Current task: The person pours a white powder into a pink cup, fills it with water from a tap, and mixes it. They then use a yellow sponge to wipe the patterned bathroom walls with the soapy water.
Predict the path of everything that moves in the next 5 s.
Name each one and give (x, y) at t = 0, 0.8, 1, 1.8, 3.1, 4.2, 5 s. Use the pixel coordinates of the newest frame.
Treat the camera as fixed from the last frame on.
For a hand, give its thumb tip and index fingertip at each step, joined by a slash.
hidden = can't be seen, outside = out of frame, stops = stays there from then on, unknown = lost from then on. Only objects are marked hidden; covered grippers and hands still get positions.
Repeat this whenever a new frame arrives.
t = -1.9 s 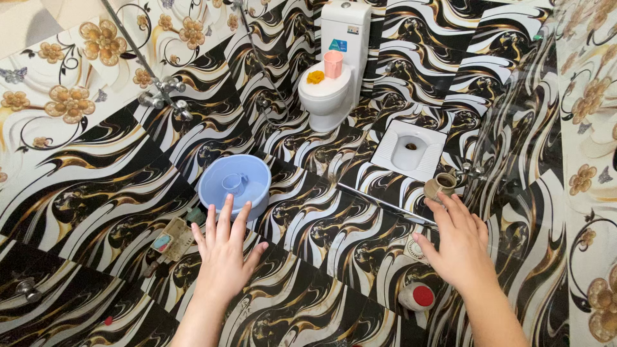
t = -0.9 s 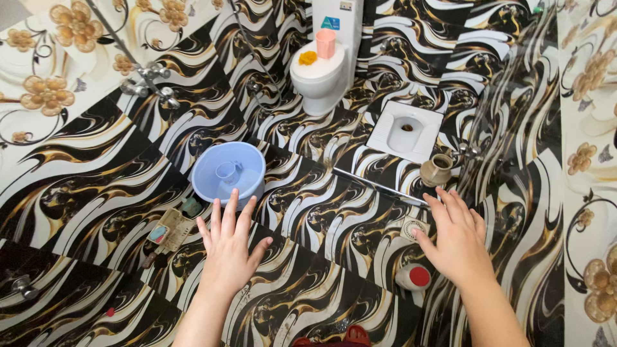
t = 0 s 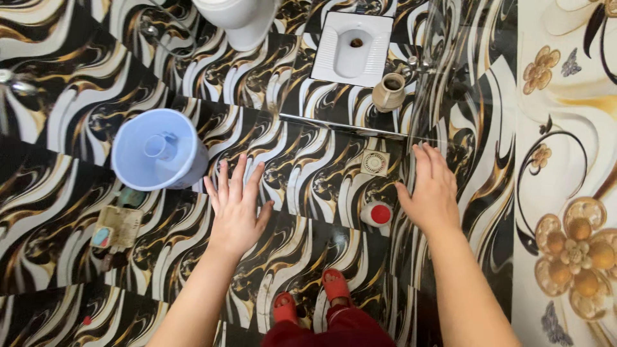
clear plastic jar of white powder: (375, 213) (375, 213) (378, 181) (363, 170) (250, 132) (204, 114) (184, 61)
red jar lid: (381, 214) (381, 214) (386, 176) (369, 170) (248, 112) (203, 83) (161, 8)
left hand: (271, 204)/(260, 163) (322, 142)/(325, 119) (327, 138)/(332, 115) (325, 160)/(330, 135) (239, 171)/(145, 112) (152, 130)/(40, 61) (96, 38)/outside
right hand: (398, 186)/(419, 146) (377, 161)/(393, 137) (373, 166)/(385, 144) (359, 161)/(364, 135) (177, 151)/(167, 32) (110, 93)/outside outside

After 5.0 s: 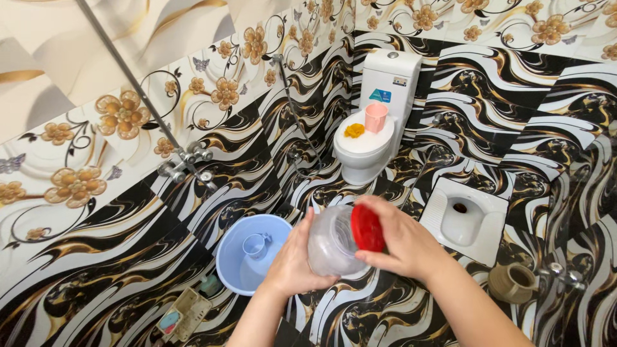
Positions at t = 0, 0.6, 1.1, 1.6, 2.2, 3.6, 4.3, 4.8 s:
clear plastic jar of white powder: (333, 241) (301, 150) (308, 114) (311, 80) (297, 70) (300, 61) (318, 82) (326, 84)
red jar lid: (367, 230) (356, 163) (353, 135) (347, 112) (329, 103) (332, 93) (367, 86) (383, 92)
left hand: (335, 279)/(307, 205) (301, 174)/(322, 143) (308, 129)/(336, 115) (314, 98)/(335, 86) (304, 88)/(322, 76) (304, 79)/(324, 63) (319, 92)/(329, 67) (326, 94)/(337, 70)
right hand: (360, 257)/(368, 200) (354, 177)/(373, 137) (350, 144)/(370, 112) (343, 120)/(366, 91) (326, 112)/(350, 83) (330, 101)/(350, 76) (364, 93)/(386, 69) (380, 103)/(396, 75)

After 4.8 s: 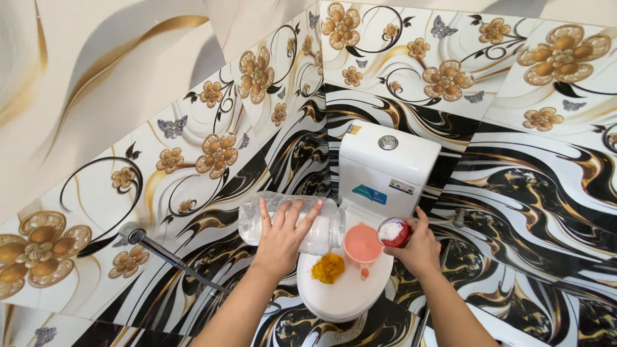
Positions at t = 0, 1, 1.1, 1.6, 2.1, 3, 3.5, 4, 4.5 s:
clear plastic jar of white powder: (291, 223) (288, 222) (288, 222) (294, 200) (307, 181) (301, 189) (312, 211) (305, 217) (302, 217)
red jar lid: (393, 232) (372, 221) (373, 220) (353, 237) (351, 231) (353, 227) (383, 226) (372, 220) (363, 215)
left hand: (287, 238)/(318, 202) (293, 236)/(323, 206) (293, 237)/(324, 207) (302, 224)/(342, 210) (320, 210)/(358, 211) (303, 206)/(345, 185) (316, 238)/(315, 175) (322, 238)/(275, 180) (319, 239)/(269, 182)
right hand: (386, 252)/(421, 208) (381, 239)/(355, 219) (381, 239)/(355, 214) (349, 252)/(381, 216) (349, 250)/(381, 206) (352, 247)/(383, 204) (382, 244)/(385, 202) (379, 226)/(360, 209) (367, 234)/(367, 200)

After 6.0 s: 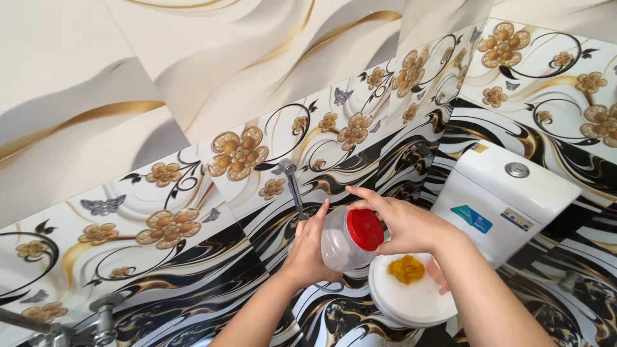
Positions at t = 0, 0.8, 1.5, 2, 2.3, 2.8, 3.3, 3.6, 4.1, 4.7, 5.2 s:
clear plastic jar of white powder: (340, 241) (341, 248) (346, 254) (341, 255) (352, 254) (354, 263) (366, 264) (382, 254) stops
red jar lid: (364, 228) (364, 236) (357, 239) (347, 241) (359, 244) (355, 251) (367, 253) (387, 243) stops
pink plastic cup: (437, 272) (437, 272) (437, 272) (437, 272) (437, 272) (437, 272) (437, 272) (437, 272) (408, 307) (427, 299) (414, 246)
left hand: (338, 277)/(323, 199) (336, 286)/(322, 208) (349, 292)/(326, 213) (341, 296)/(326, 224) (331, 298)/(325, 235) (319, 292)/(323, 240) (329, 289)/(334, 242) (343, 286)/(345, 239) (347, 286)/(352, 239) (361, 288)/(362, 235) (373, 278)/(364, 218)
right hand: (378, 254)/(347, 186) (351, 253)/(366, 194) (351, 255)/(374, 207) (341, 283)/(366, 219) (353, 284)/(377, 233) (355, 296)/(363, 251) (361, 301)/(376, 259) (398, 296)/(422, 290) (405, 328)/(442, 337) (435, 318)/(470, 317) (437, 251)/(459, 222)

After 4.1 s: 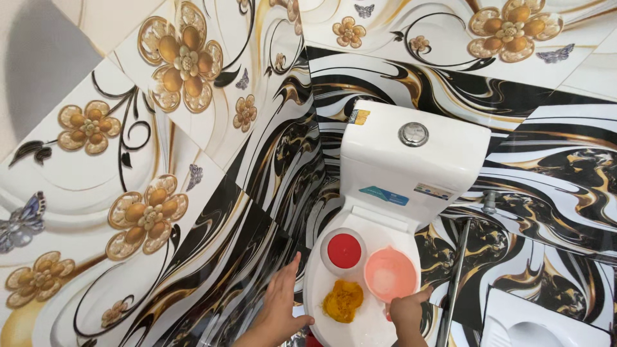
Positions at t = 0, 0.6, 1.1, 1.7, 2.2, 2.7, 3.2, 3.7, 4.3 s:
pink plastic cup: (390, 276) (414, 278) (384, 265) outside outside outside outside outside outside
left hand: (313, 325)/(296, 253) (330, 334)/(304, 257) (341, 346)/(291, 257) outside outside outside outside outside outside
right hand: (396, 302)/(435, 293) (429, 299)/(464, 276) (416, 248)/(432, 189) outside outside outside outside outside outside

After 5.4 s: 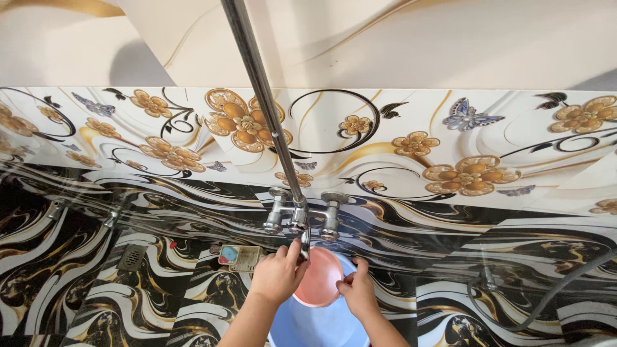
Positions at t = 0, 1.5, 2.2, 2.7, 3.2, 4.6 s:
left hand: (306, 264)/(296, 239) (296, 261)/(303, 234) (302, 265)/(291, 235) (291, 266)/(287, 236) (287, 270)/(284, 235) (307, 254)/(273, 236)

